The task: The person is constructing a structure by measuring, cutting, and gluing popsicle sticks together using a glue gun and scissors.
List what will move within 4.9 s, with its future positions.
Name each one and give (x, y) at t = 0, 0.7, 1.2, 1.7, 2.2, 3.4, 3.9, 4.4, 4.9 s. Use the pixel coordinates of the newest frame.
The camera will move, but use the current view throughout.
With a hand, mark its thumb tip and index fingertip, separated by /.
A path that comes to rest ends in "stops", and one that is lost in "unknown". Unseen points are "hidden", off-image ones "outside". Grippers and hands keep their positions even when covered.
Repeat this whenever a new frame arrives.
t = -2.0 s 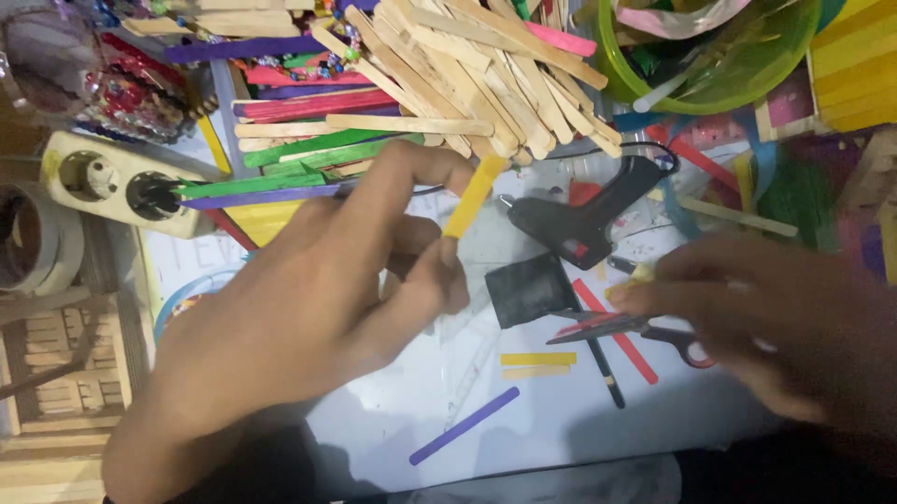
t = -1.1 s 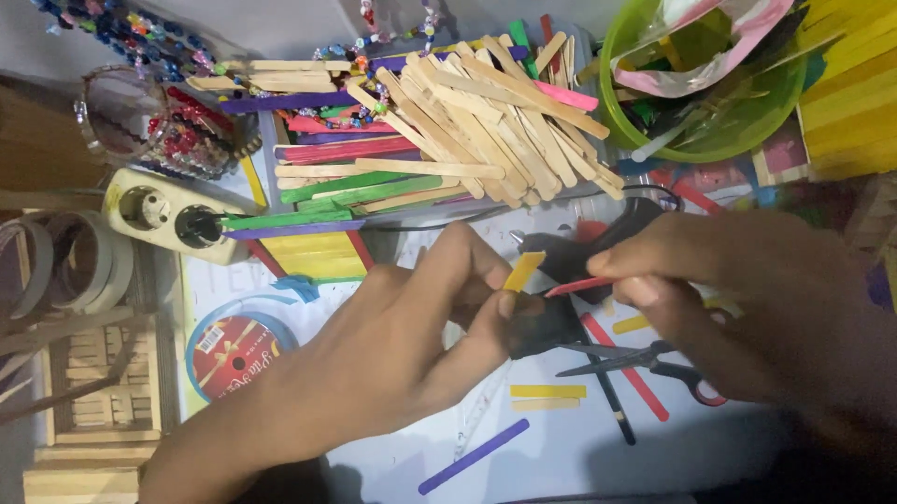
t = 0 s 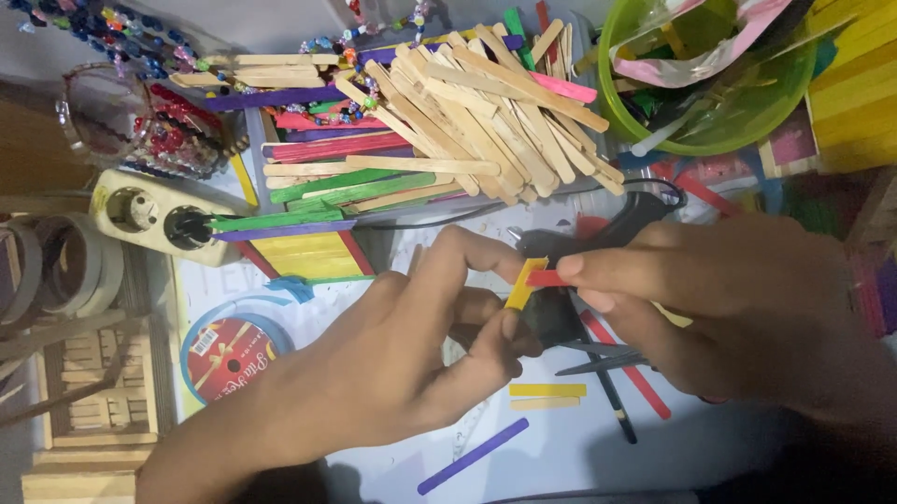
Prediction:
short yellow popsicle stick piece: (526, 284) (526, 289) (527, 292) (529, 296) (516, 332) (526, 317) (530, 331) (567, 301) (554, 307)
red popsicle stick with cut ends: (554, 279) (556, 271) (556, 273) (553, 280) (546, 286) (539, 289) (549, 294) (579, 300) (567, 310)
left hand: (505, 332)/(506, 283) (509, 333)/(509, 283) (512, 329)/(515, 284) (520, 317)/(522, 278) (520, 310)/(523, 291) (513, 290)/(530, 288) (539, 308)/(535, 305) (545, 321)/(544, 290) (549, 329)/(541, 313)
right hand: (619, 290)/(573, 265) (600, 277)/(576, 265) (604, 286)/(583, 274) (607, 291)/(572, 269) (603, 301)/(569, 276) (597, 306)/(551, 280) (557, 299)/(554, 282) (586, 305)/(588, 301) (575, 314)/(570, 287)

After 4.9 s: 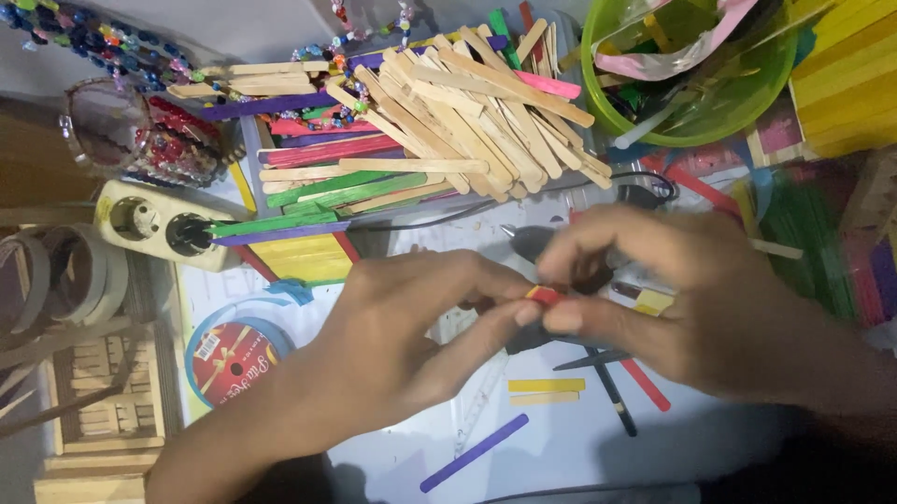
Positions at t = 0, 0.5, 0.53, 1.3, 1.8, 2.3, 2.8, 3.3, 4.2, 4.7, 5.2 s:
short yellow popsicle stick piece: (534, 293) (534, 337) (534, 334) (502, 317) (517, 331) (484, 307) (495, 303) (512, 330) (494, 306) (498, 302) (482, 294)
red popsicle stick with cut ends: (549, 297) (681, 288) (679, 284) (635, 259) (556, 283) (600, 233) (585, 244) (538, 275) (545, 271) (592, 257) (580, 213)
red popsicle stick: (631, 365) (631, 365) (631, 365) (631, 365) (631, 365) (631, 365) (631, 365) (631, 365) (631, 365) (631, 365) (617, 354)
left hand: (529, 314)/(522, 300) (516, 313)/(510, 285) (518, 313)/(509, 284) (497, 301)/(489, 264) (515, 302)/(524, 274) (481, 275)/(472, 263) (477, 274)/(484, 248) (510, 307)/(530, 258) (497, 285)/(494, 265) (490, 276)/(492, 260) (464, 262)/(478, 230)
right hand: (559, 301)/(555, 277) (544, 324)/(514, 260) (544, 325)/(513, 256) (761, 270)/(769, 255) (581, 306)/(564, 263) (782, 199)/(823, 172) (661, 257)/(625, 232) (580, 284)/(551, 260) (551, 279)/(558, 254) (587, 291)/(601, 218) (650, 412)/(648, 395)

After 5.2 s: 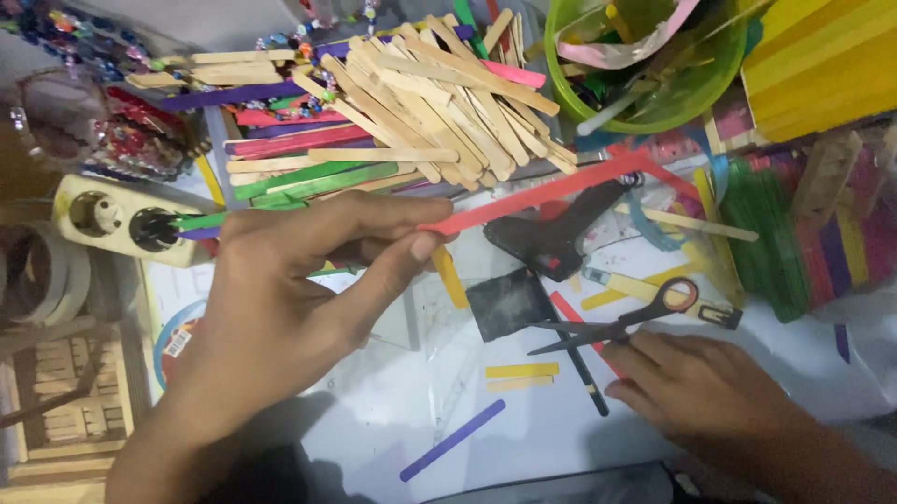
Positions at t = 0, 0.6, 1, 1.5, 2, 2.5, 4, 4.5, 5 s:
short yellow popsicle stick piece: (448, 276) (437, 287) (425, 287) (448, 265) (479, 251) (477, 252) (469, 246) (432, 260) (424, 291)
red popsicle stick with cut ends: (540, 195) (540, 225) (523, 207) (488, 111) (512, 114) (522, 129) (510, 118) (540, 189) (521, 210)
red popsicle stick: (587, 336) (638, 361) (624, 305) (541, 276) (558, 300) (555, 298) (649, 270) (751, 172) (733, 285)
left hand: (429, 244)/(443, 213) (422, 260)/(433, 227) (407, 253)/(413, 228) (391, 247)/(374, 238) (442, 248)/(426, 203) (438, 248)/(435, 217) (419, 227)/(423, 193) (407, 214)/(437, 196) (443, 236)/(442, 215)
right hand: (620, 391)/(619, 375) (690, 381)/(660, 352) (703, 287)/(673, 246) (491, 306)/(500, 267) (506, 269)/(529, 286) (507, 263)/(516, 276) (534, 235)/(557, 245) (613, 194)/(657, 170) (618, 230)/(601, 173)

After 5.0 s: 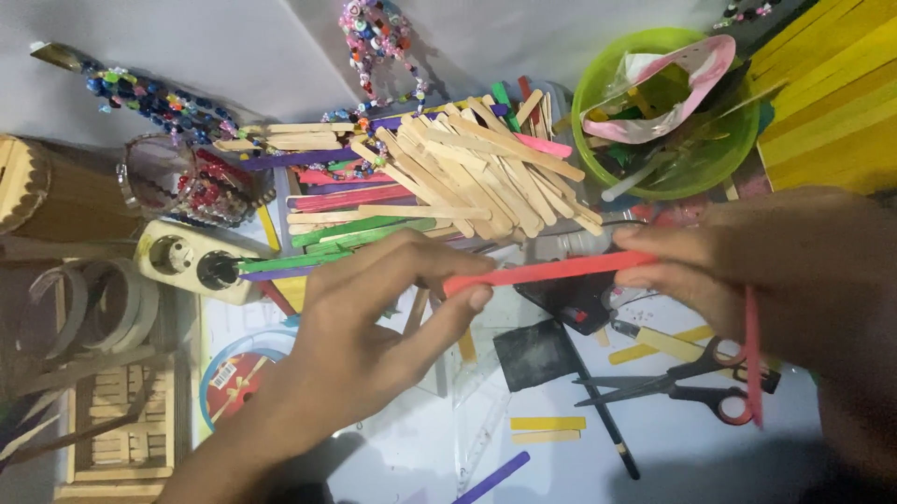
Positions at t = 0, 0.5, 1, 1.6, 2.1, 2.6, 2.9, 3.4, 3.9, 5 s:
short yellow popsicle stick piece: (465, 340) (469, 339) (471, 339) (485, 331) (471, 327) (501, 349) (496, 354) (477, 342) hidden (475, 355)
red popsicle stick with cut ends: (552, 270) (566, 282) (567, 275) (562, 281) (563, 270) (547, 282) (547, 302) (573, 296) (566, 370) (550, 322)
red popsicle stick: (753, 350) (743, 312) (761, 327) (753, 297) (642, 248) (604, 281) (587, 291) (668, 226) (637, 250) (648, 310)
left hand: (484, 292)/(484, 274) (489, 309)/(496, 299) (482, 305)/(491, 292) (484, 308)/(494, 283) (478, 293)/(474, 279) (497, 327)/(493, 303) (504, 334)/(502, 300) (486, 317)/(487, 308) (511, 359)/(513, 353) (486, 340)/(485, 314)
right hand: (643, 291)/(626, 238) (649, 261)/(623, 239) (657, 241)/(758, 330) (649, 264)/(682, 288) (665, 263)/(637, 220) (581, 289)/(576, 257) (571, 308)/(566, 269) (666, 245)/(661, 202) (633, 268)/(638, 221) (640, 336)/(650, 307)

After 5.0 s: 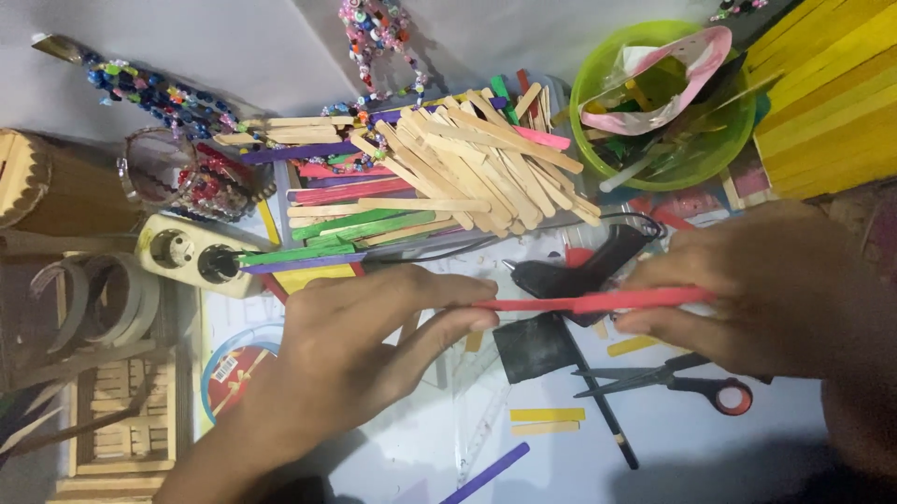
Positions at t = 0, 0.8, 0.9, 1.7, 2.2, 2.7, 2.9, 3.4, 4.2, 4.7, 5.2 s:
short yellow popsicle stick piece: (474, 339) (486, 348) (476, 333) (495, 320) hidden hidden hidden hidden hidden hidden hidden
red popsicle stick with cut ends: (547, 305) (538, 289) (547, 258) (555, 233) (519, 273) (522, 278) (523, 279) (520, 291) (526, 281) (516, 272) (484, 257)
red popsicle stick: (645, 298) (646, 281) (650, 238) (638, 273) (596, 360) (593, 339) stops
left hand: (484, 324)/(483, 298) (486, 315)/(491, 288) (476, 299)/(480, 271) (481, 291)/(471, 263) (455, 291)/(472, 261) (460, 280)/(451, 272) (466, 285)/(454, 276) (465, 282)/(464, 269) (467, 283)/(461, 271) (460, 277)/(449, 271) (428, 266)/(422, 259)
right hand: (637, 324)/(647, 297) (641, 305)/(639, 275) (677, 268)/(659, 243) (645, 283)/(640, 267) (617, 351)/(615, 353) (697, 395)/(685, 346) (714, 378)/(709, 331) (677, 347)/(667, 308) (745, 352)/(716, 316) (700, 360)/(691, 321) (638, 302)/(603, 267)

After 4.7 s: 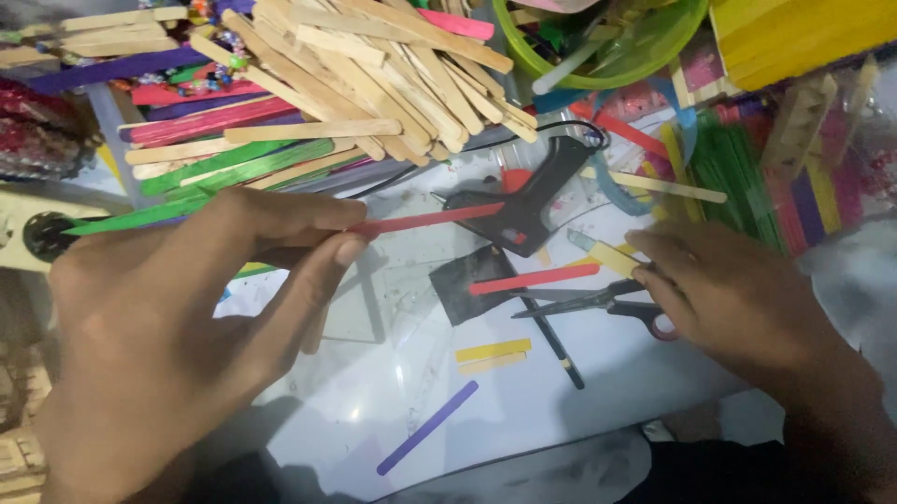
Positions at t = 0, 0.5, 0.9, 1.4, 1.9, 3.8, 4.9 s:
red popsicle stick with cut ends: (426, 220) (373, 206) (357, 215) (341, 222) (323, 202) (401, 205) (367, 237)
clear plastic triangle ruler: (415, 353) (415, 353) (415, 353) (419, 366) (422, 366) (422, 366) (418, 401)
left hand: (348, 236)/(332, 228) (292, 228)/(282, 218) (290, 234)/(282, 223) (280, 232)/(267, 223) (251, 222)/(247, 217) (232, 203)/(227, 190) (295, 270)/(273, 260)
right hand: (644, 279)/(636, 239) (582, 227)/(542, 191) (444, 307)/(413, 285) (433, 316)/(394, 268) (512, 335)/(485, 298) (821, 245)/(843, 232) (422, 372)/(416, 376)

